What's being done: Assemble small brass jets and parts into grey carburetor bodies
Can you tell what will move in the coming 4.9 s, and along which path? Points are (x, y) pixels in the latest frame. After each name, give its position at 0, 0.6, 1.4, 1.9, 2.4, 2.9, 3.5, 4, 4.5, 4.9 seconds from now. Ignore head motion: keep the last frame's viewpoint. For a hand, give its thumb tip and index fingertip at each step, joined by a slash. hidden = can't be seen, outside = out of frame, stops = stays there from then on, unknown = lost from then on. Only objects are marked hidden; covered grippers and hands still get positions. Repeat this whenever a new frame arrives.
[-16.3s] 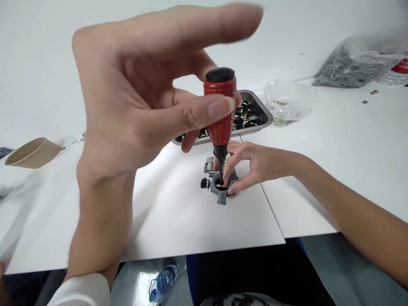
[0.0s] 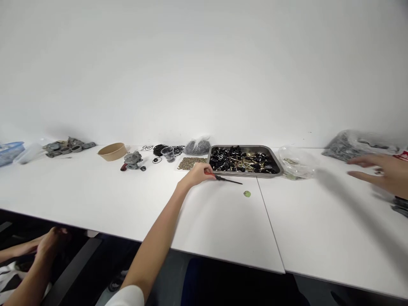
grey carburetor body: (133, 161) (133, 161) (137, 159) (137, 160) (168, 165) (256, 204) (252, 209) (248, 213) stops
left hand: (216, 178)/(212, 175) (207, 170)/(204, 172) (145, 159)/(136, 152) (145, 156)/(139, 157) (173, 162)/(169, 156) (257, 197)/(252, 187) (249, 202)/(248, 192) (240, 211)/(245, 197) (232, 185)/(234, 181) (229, 177)/(228, 179)

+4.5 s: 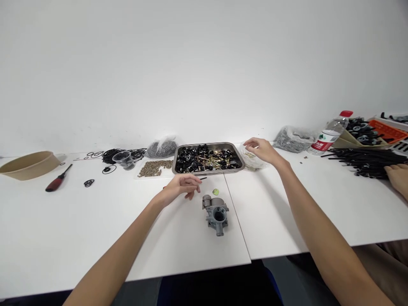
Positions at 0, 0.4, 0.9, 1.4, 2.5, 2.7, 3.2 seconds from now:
left hand: (198, 188)/(201, 184) (195, 180)/(195, 182) (183, 180)/(176, 184) (180, 173)/(178, 179) (185, 174)/(183, 180) (185, 174)/(183, 181) (188, 176)/(185, 183)
right hand: (247, 147)/(244, 146) (247, 147)/(245, 148) (224, 151)/(224, 154) (223, 160)/(220, 161) (202, 162)/(200, 157) (199, 168)/(197, 159) (202, 168)/(198, 160)

